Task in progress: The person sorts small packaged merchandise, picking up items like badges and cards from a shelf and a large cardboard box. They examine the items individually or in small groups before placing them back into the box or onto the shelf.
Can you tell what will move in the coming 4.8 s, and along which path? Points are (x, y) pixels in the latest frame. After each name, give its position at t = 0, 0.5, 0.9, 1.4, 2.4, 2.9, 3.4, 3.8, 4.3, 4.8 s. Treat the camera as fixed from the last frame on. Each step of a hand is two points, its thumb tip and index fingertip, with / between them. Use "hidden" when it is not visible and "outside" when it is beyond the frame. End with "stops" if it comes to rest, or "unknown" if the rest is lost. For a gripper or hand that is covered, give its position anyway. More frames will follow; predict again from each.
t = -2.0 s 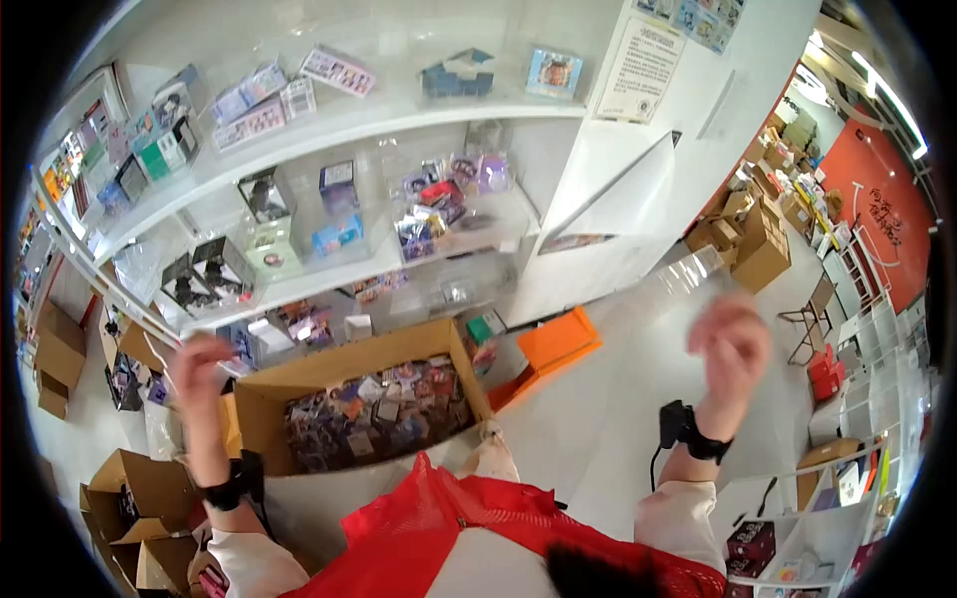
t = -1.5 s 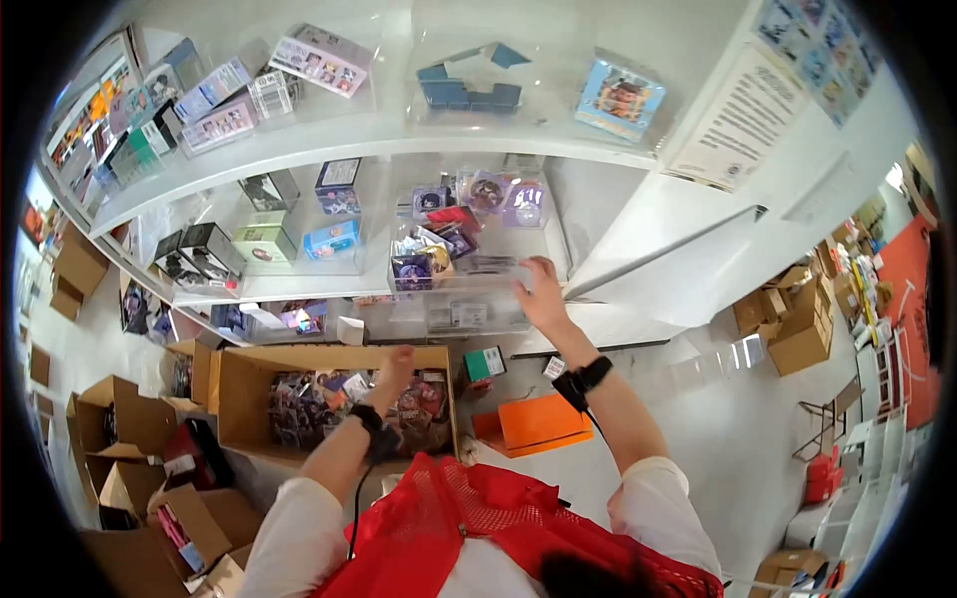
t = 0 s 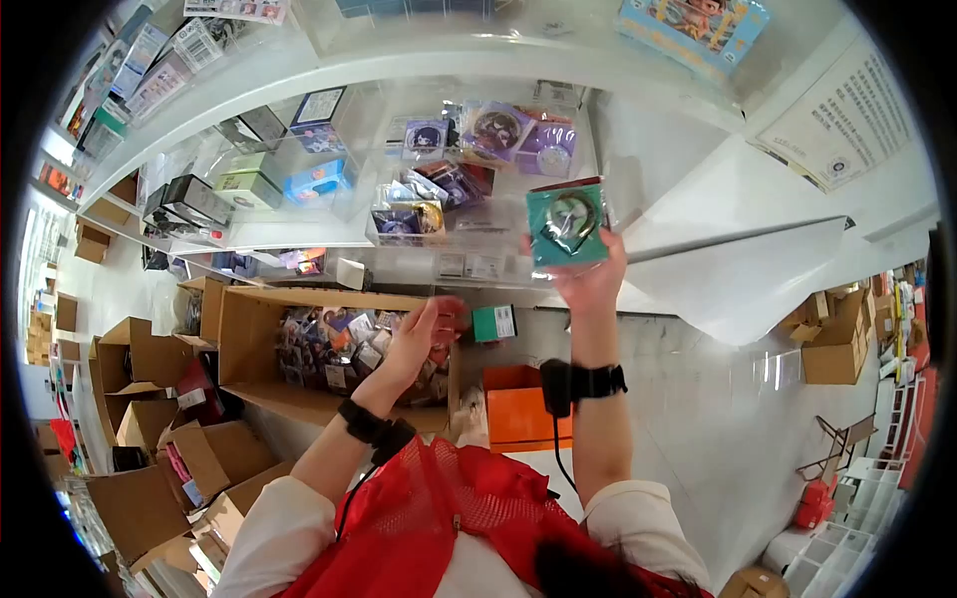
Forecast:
green badge packet: (568, 227) (444, 331) (312, 349) (365, 357) (375, 348) stops
dark red character packet: hidden (481, 311) (456, 370) (409, 390) (366, 351) (372, 322) stops
pink-purple badge packet: hidden (512, 324) (484, 376) (434, 384) (426, 376) (395, 379) (384, 382) (417, 384) (416, 329) (416, 329)
left hand: (434, 304)/(457, 307) (406, 335)/(419, 333) (286, 345)/(290, 345) (336, 350)/(339, 349) (342, 342)/(347, 342) (360, 363)/(371, 359) (349, 369)/(354, 365) (345, 371)/(350, 355) (345, 362)/(349, 345) (345, 361)/(349, 345)
right hand: (604, 228)/(571, 202) (464, 338)/(472, 310) (432, 368)/(440, 363) (393, 368)/(405, 368) (398, 372)/(405, 358) (381, 381)/(378, 353) (379, 356)/(373, 361) (408, 381)/(410, 384) (410, 345)/(413, 343) (395, 209)/(403, 191)

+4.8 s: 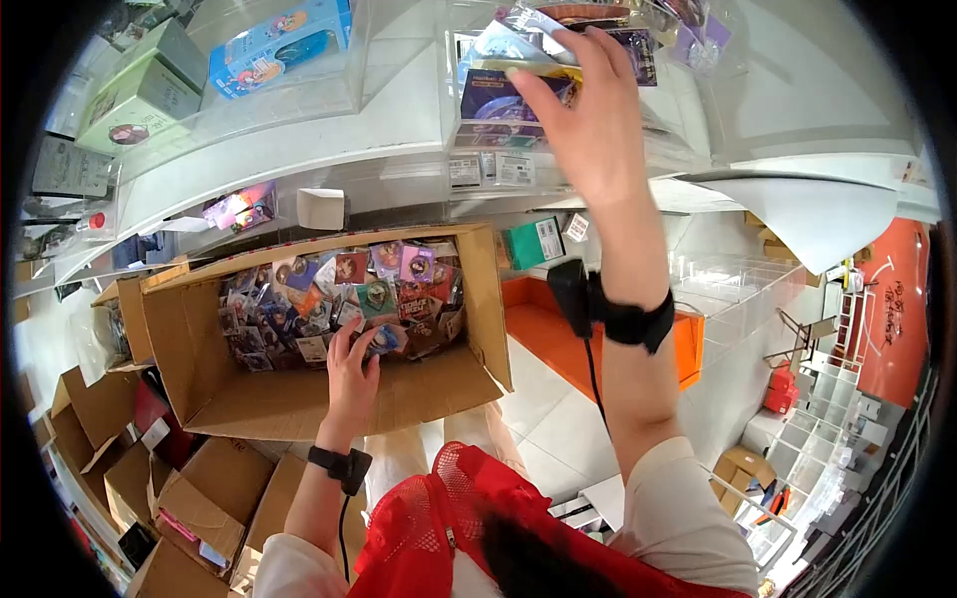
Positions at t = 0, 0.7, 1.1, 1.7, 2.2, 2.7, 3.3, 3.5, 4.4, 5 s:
dark blue badge packet: (505, 102) (507, 79) (684, 95) (400, 352) (414, 316) (437, 363) (398, 303) stops
cream and yellow badge packet: hidden hidden (617, 163) (405, 410) (379, 370) (312, 392) (341, 382) (345, 380) (451, 334) (435, 299)
light blue badge packet: hidden hidden hidden (353, 347) (340, 329) (278, 372) (306, 364) (312, 362) (342, 368) (360, 384)
white printed badge packet: hidden hidden hidden hidden (321, 325) (262, 360) (289, 357) (294, 355) (305, 344) (321, 357)
left hand: (372, 359)/(374, 333) (366, 364)/(374, 343) (329, 353)/(329, 330) (364, 376)/(379, 344) (359, 372)/(358, 347) (302, 398)/(297, 374) (331, 388)/(324, 370) (336, 387)/(329, 368) (324, 372)/(324, 359) (339, 388)/(336, 378)
right hand: (536, 72)/(572, 40) (524, 92)/(554, 38) (664, 114)/(715, 98) (392, 355)/(403, 328) (415, 318)/(411, 304) (438, 364)/(438, 349) (434, 360)/(436, 354) (409, 374)/(404, 373) (446, 348)/(444, 352) (412, 356)/(399, 363)

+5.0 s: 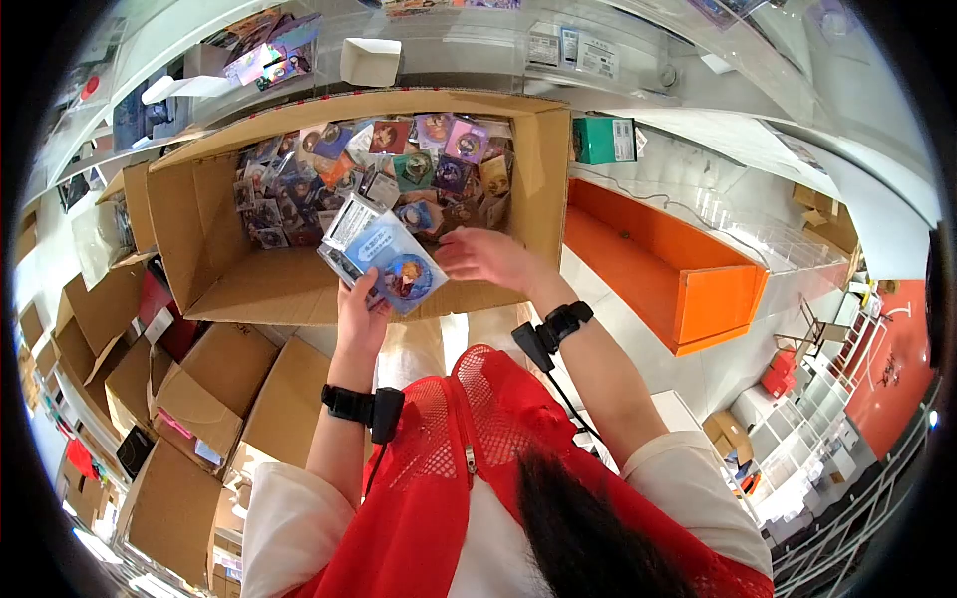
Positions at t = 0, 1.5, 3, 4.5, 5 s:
light blue badge packet: (395, 263) (501, 231) (489, 142) stops
white printed badge packet: (351, 227) (374, 230) (498, 202) hidden hidden
magenta merchandise packet: hidden (334, 249) (370, 246) hidden hidden
left hand: (370, 266)/(367, 253) (352, 251)/(353, 236) (369, 250)/(370, 240) (386, 263)/(379, 238) (385, 273)/(380, 251)
right hand: (462, 235)/(444, 242) (500, 246)/(501, 244) (504, 239)/(504, 235) (541, 163)/(549, 144) unknown

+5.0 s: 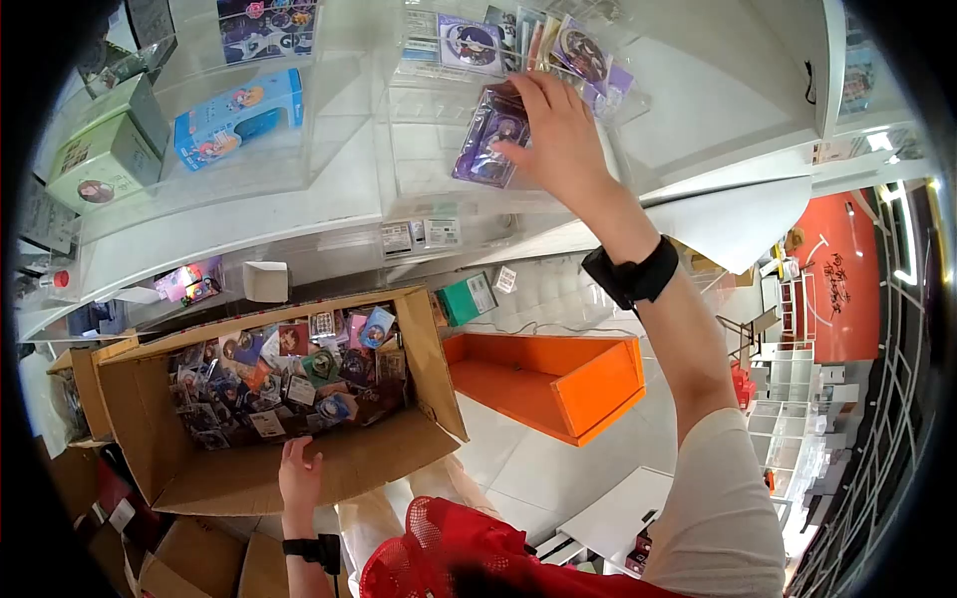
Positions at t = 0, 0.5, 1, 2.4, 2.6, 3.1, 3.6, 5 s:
purple character card: (492, 141) (498, 146) (566, 119) (403, 415) (359, 385) (305, 345) stops
dark badge in clear sleeve: hidden hidden hidden (256, 446) (273, 439) (313, 441) (378, 415) (310, 366)
brown badge in clear sleeve: hidden hidden hidden hidden hidden hidden (294, 434) (375, 397)
bright pink badge packet: hidden hidden hidden hidden hidden hidden (329, 465) (305, 441)
left hand: (317, 458)/(309, 441) (313, 463)/(305, 448) (306, 459)/(299, 445) (272, 463)/(255, 441) (286, 456)/(272, 434) (327, 460)/(318, 443) (298, 457)/(293, 437) (304, 445)/(299, 431)
right hand: (506, 142)/(520, 85) (502, 156)/(520, 105) (533, 143)/(574, 118) (412, 420)/(413, 414) (370, 392)/(371, 385) (336, 430)/(330, 423) (386, 409)/(382, 408) (385, 413)/(386, 408)

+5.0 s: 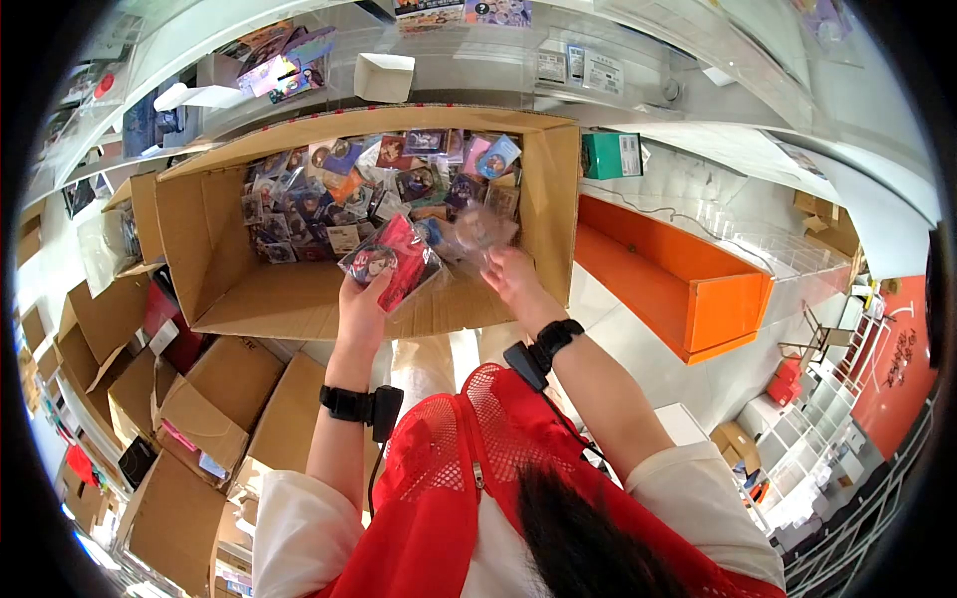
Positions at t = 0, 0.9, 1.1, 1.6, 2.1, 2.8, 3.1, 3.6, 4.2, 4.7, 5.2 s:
brown badge in clear sleeve: (478, 232) (439, 150) stops
bright pink badge packet: (392, 263) (465, 272) (445, 239) (447, 205) (447, 205) hidden hidden hidden hidden hidden hidden
red character badge packet: (792, 43) (792, 43) (792, 43) (792, 43) (759, 26) (455, 172) (411, 209) (434, 212) stops
maroon badge packet: hidden hidden hidden hidden hidden (518, 187) (488, 221) (473, 238) (361, 195) hidden hidden
left hand: (389, 268)/(387, 250) (378, 266)/(360, 241) (372, 265)/(358, 243) (381, 261)/(370, 237) (390, 266)/(384, 243) (442, 197)/(449, 186) (391, 225)/(399, 217) (379, 225)/(380, 212) (332, 237)/(323, 240) (346, 254)/(346, 242) (352, 263)/(352, 246)
right hand: (491, 251)/(492, 245) (471, 270)/(473, 265) (471, 259)/(476, 253) (732, 88)/(725, 81) (758, 32)/(765, 29) (508, 189)/(514, 180) (522, 224)/(513, 221) (501, 248)/(494, 241) (530, 244)/(519, 234) unknown

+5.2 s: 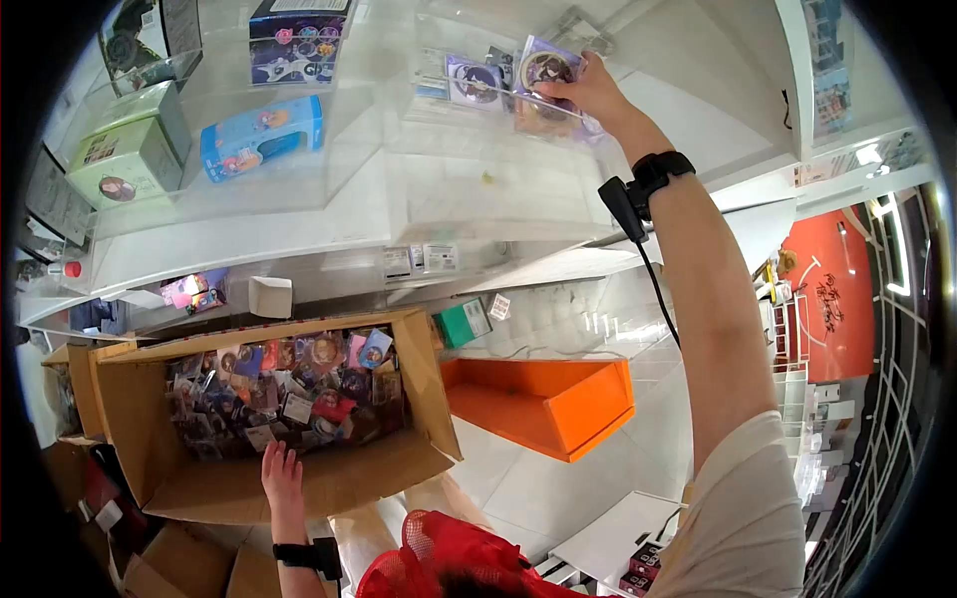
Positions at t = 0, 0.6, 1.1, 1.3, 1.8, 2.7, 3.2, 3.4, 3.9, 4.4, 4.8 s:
lavender round badge packet: (547, 73) (547, 85) (634, 77) (632, 104) (344, 422) (402, 423) (391, 421) (352, 385) (337, 371) stops
gold round badge packet: hidden hidden (598, 80) (589, 109) (461, 232) (276, 454) (289, 459) (298, 459) (338, 448) (394, 426) (377, 371)
orange-pink round badge packet: hidden hidden (586, 76) (507, 161) (303, 441) (250, 475) (264, 485) (272, 484) (308, 472) (304, 452) (333, 454)
left hand: (275, 454)/(272, 441) (286, 438)/(281, 423) (296, 426)/(290, 411) (290, 423)/(284, 405) (286, 418)/(319, 401) (273, 474)/(257, 454) (288, 485)/(274, 469) (296, 482)/(283, 468) (326, 470)/(315, 453) (307, 465)/(299, 452) (329, 470)/(327, 459)
right hand: (542, 77)/(569, 61) (548, 100)/(552, 80) (627, 84)/(612, 71) (621, 103)/(608, 86) (347, 439)/(345, 406) (409, 429)/(410, 426) (407, 433)/(404, 427) (393, 424)/(392, 415) (355, 451)/(349, 446) (405, 438)/(405, 433) (401, 432)/(391, 430)

